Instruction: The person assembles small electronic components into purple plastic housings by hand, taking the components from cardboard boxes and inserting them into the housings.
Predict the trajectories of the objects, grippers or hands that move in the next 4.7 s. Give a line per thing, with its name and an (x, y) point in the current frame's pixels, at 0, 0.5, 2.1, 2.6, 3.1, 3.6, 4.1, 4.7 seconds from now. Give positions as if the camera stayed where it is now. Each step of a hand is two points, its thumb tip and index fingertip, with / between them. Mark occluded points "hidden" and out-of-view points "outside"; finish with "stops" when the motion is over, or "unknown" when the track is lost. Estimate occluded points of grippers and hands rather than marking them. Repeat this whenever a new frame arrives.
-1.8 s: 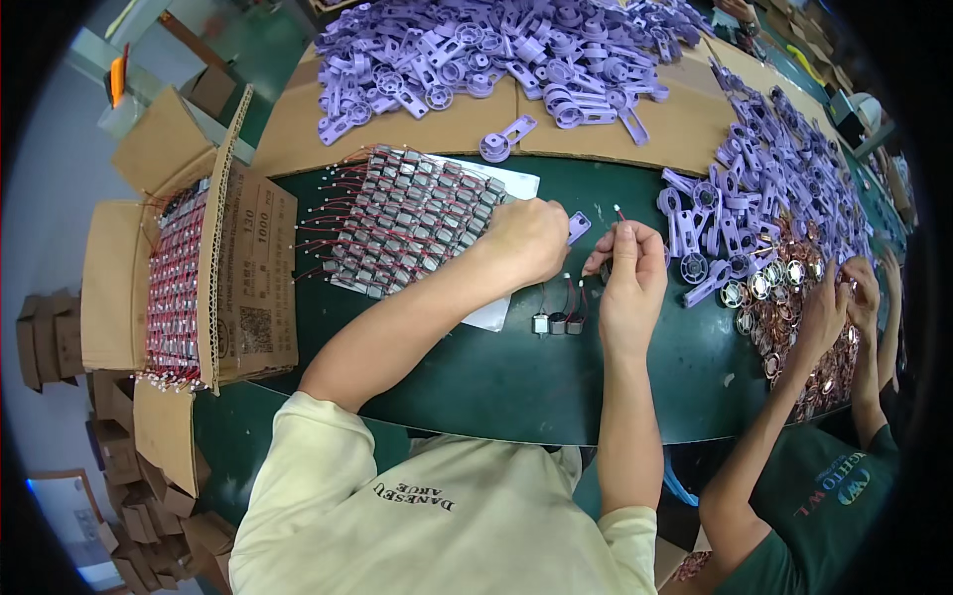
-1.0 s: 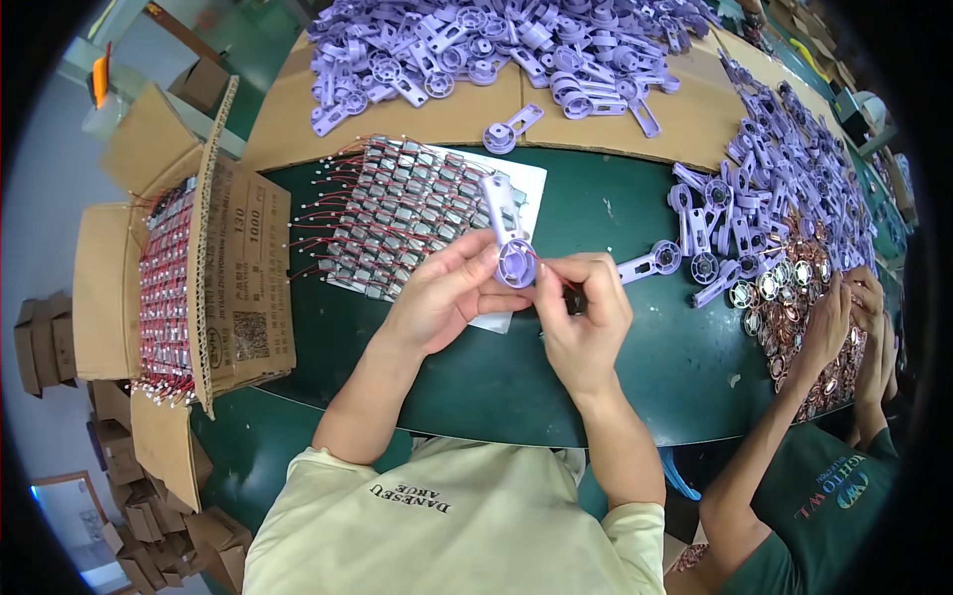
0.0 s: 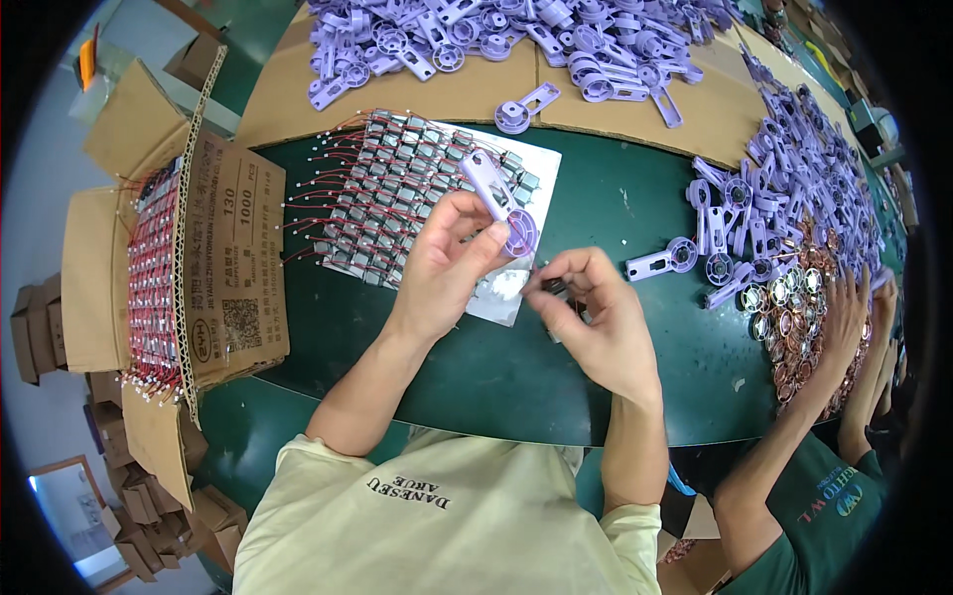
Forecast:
purple plastic housing: (538, 226) (538, 223) (558, 237) (567, 247) (544, 237) (711, 224) hidden hidden
purple plastic housing: (526, 109) (526, 109) (526, 109) (526, 109) (526, 109) (529, 102) (504, 200) (521, 210)
small motor with red wires: (554, 284) (555, 259) (559, 273) (563, 281) (545, 273) hidden hidden hidden
small motor with red wires: (597, 329) (597, 329) (597, 329) (597, 329) (597, 329) (597, 329) (591, 305) (584, 277)
right hand: (540, 298)/(545, 275) (544, 277)/(554, 251) (557, 264)/(562, 245) (573, 262)/(567, 244) (546, 272)/(553, 251) (697, 231)/(722, 216) (551, 254)/(548, 258) (550, 246)/(558, 245)

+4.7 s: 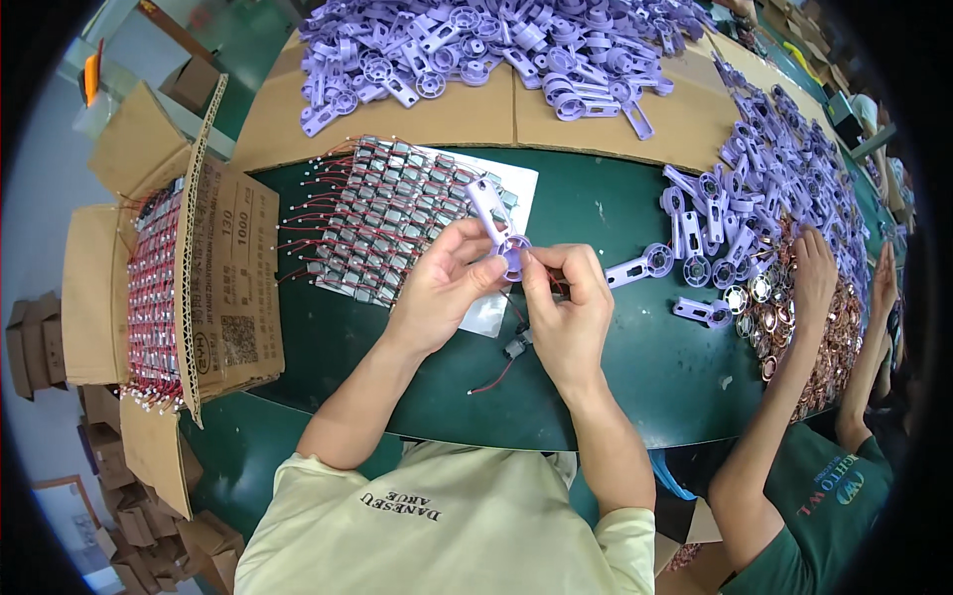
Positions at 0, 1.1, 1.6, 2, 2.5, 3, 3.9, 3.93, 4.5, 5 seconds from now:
purple plastic housing: (499, 228) (504, 232) (502, 237) (509, 239) (507, 242) (505, 238) (504, 244) (504, 245) (503, 247) (481, 236)
small motor with red wires: (560, 287) (565, 297) (566, 298) (569, 299) (567, 302) (566, 306) (567, 310) (566, 311) (572, 306) (548, 297)
left hand: (502, 260)/(500, 225) (515, 276)/(509, 237) (518, 282)/(509, 245) (516, 278)/(514, 248) (513, 274)/(514, 249) (511, 273)/(509, 246) (517, 288)/(510, 254) (517, 288)/(511, 253) (517, 284)/(515, 256) (496, 258)/(488, 235)
right hand: (528, 260)/(535, 260) (529, 271)/(539, 269) (532, 271)/(541, 263) (533, 272)/(542, 265) (533, 273)/(545, 268) (534, 275)/(544, 271) (534, 276)/(541, 270) (534, 276)/(541, 271) (535, 282)/(543, 273) (540, 302)/(539, 282)

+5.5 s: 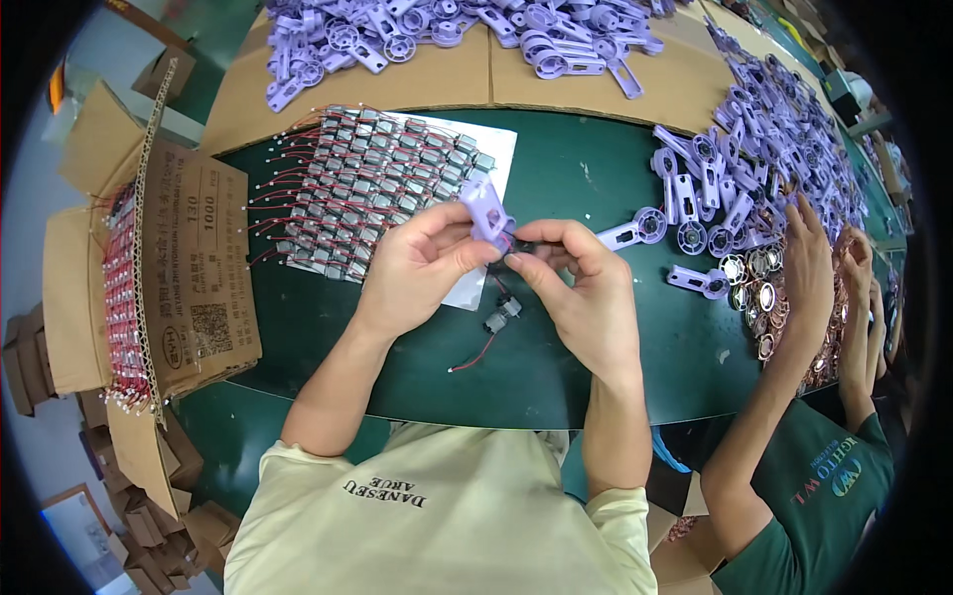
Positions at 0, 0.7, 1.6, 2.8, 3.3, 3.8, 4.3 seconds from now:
purple plastic housing: (488, 213) (506, 205) (480, 208) (525, 224) (499, 226) (654, 164) (653, 140)
small motor with red wires: (524, 247) (530, 239) (492, 242) (517, 259) (503, 260) hidden hidden
small motor with red wires: (511, 308) (511, 308) (511, 308) (511, 308) (511, 308) (511, 308) (525, 294)
left hand: (488, 249)/(489, 210) (502, 247)/(509, 226) (498, 263)/(500, 213) (512, 273)/(511, 241) (502, 270)/(486, 246) (424, 175)/(416, 139) (481, 47)/(477, 45)
right hand: (519, 265)/(523, 248) (518, 253)/(539, 237) (515, 256)/(518, 233) (522, 245)/(524, 222) (500, 261)/(508, 233) (657, 209)/(684, 192) (519, 238)/(526, 244)

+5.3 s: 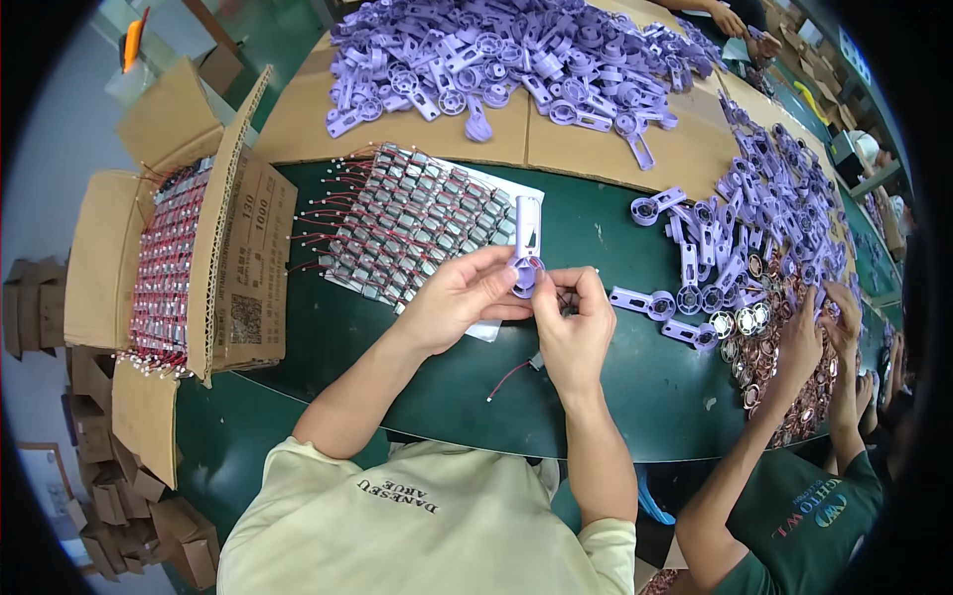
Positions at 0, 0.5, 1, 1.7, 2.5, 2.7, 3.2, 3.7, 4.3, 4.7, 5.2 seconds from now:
purple plastic housing: (527, 245) (520, 249) (516, 253) (521, 246) (495, 236) (490, 230) (523, 262) (528, 259) (519, 263) (537, 266) (542, 263)
small motor with red wires: (567, 302) (564, 305) (563, 304) (565, 306) (536, 304) (544, 288) (539, 288) (535, 287) (524, 289) (539, 295) (542, 290)
left hand: (514, 272)/(531, 255) (516, 280)/(519, 248) (525, 300)/(524, 261) (524, 290)/(523, 256) (506, 269)/(495, 241) (503, 266)/(492, 233) (524, 305)/(523, 268) (521, 301)/(526, 273) (520, 297)/(529, 265) (516, 301)/(525, 278) (524, 303)/(528, 282)
right hand: (541, 280)/(551, 286) (535, 284)/(547, 292) (532, 281)/(540, 285) (535, 280)/(543, 283) (524, 306)/(525, 278) (536, 306)/(541, 283) (535, 299)/(546, 281) (539, 298)/(549, 280) (540, 293)/(547, 273) (547, 290)/(549, 275) (544, 287)/(546, 271)

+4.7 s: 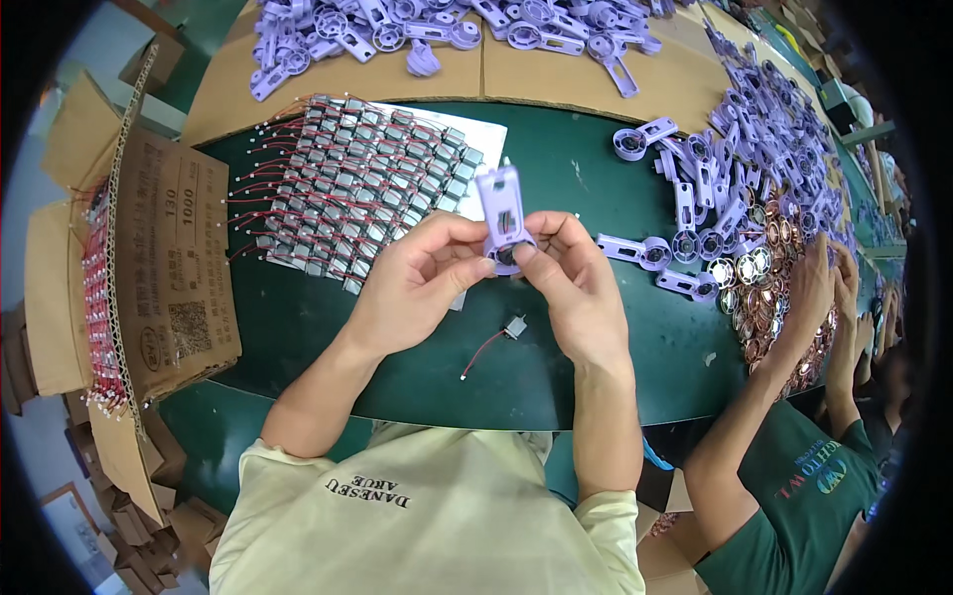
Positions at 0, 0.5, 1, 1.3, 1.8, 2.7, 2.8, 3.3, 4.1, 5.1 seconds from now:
purple plastic housing: (505, 219) (512, 214) (523, 213) (511, 213) (660, 181) (672, 209) stops
purple plastic housing: (421, 58) (421, 58) (421, 58) (421, 58) (438, 95) (480, 197) (475, 202) (483, 199) (487, 211) (470, 202)
small motor with red wires: (515, 327) (515, 327) (515, 327) (515, 327) (515, 327) (560, 272) (556, 269) (543, 283) (541, 278) (519, 246)
left hand: (483, 264)/(491, 235) (492, 266)/(495, 239) (497, 269)/(501, 239) (485, 254)/(486, 226) (456, 87)/(428, 70) (470, 230)/(485, 206) (480, 242)/(486, 210) (493, 260)/(482, 212) (494, 275)/(490, 230) (472, 236)/(455, 185)
right hand: (520, 248)/(520, 229) (515, 245)/(516, 224) (522, 246)/(514, 226) (504, 246)/(509, 222) (640, 215)/(663, 198) (524, 240)/(524, 232) (518, 241)/(523, 234) (506, 249)/(516, 245) (503, 252)/(513, 253) (507, 264)/(518, 236)

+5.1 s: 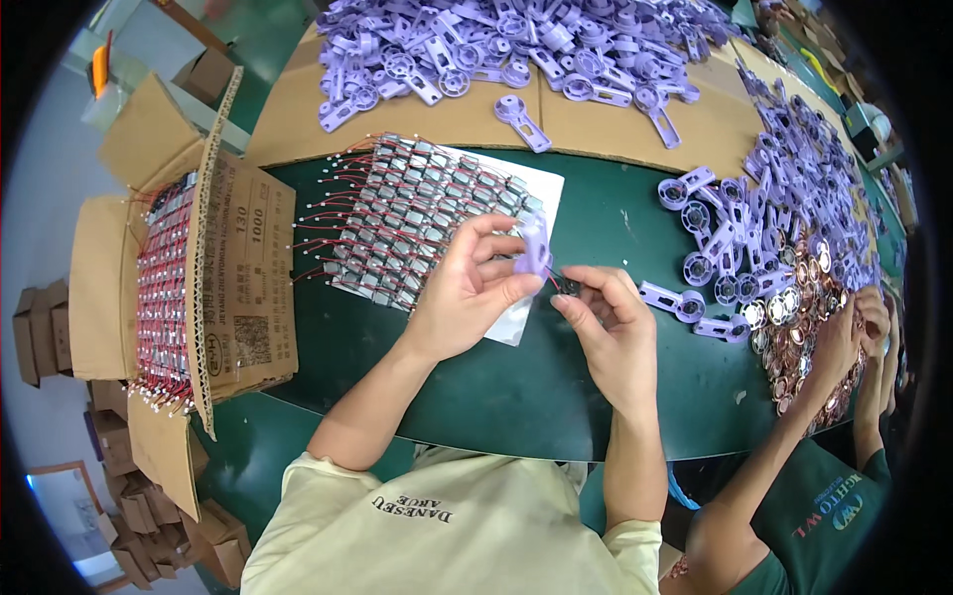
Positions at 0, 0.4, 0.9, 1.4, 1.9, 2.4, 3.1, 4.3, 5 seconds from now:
purple plastic housing: (533, 247) (544, 255) (523, 253) (541, 251) (554, 269) (557, 275) (604, 242) (678, 227) (678, 227)
purple plastic housing: (521, 122) (521, 122) (521, 122) (521, 122) (521, 122) (521, 122) (521, 122) (441, 178) (508, 225)
small motor with red wires: (570, 287) (559, 281) (536, 285) (546, 282) (564, 300) (560, 305) (605, 272) hidden hidden
small motor with red wires: hidden hidden hidden hidden hidden hidden hidden (474, 354) (579, 299)
left hand: (531, 277)/(516, 229) (536, 290)/(540, 263) (539, 298)/(547, 261) (540, 293)/(549, 265) (549, 311)/(551, 286) (545, 314)/(551, 287) (576, 281)/(572, 253) (436, 203)/(448, 184) (497, 240)/(515, 226)
right hand: (560, 303)/(570, 278) (554, 298)/(566, 277) (555, 299)/(567, 278) (565, 287)/(566, 280) (564, 288)/(570, 275) (558, 291)/(560, 279) (604, 274)/(613, 256) (484, 378)/(468, 360) (581, 278)/(576, 269)

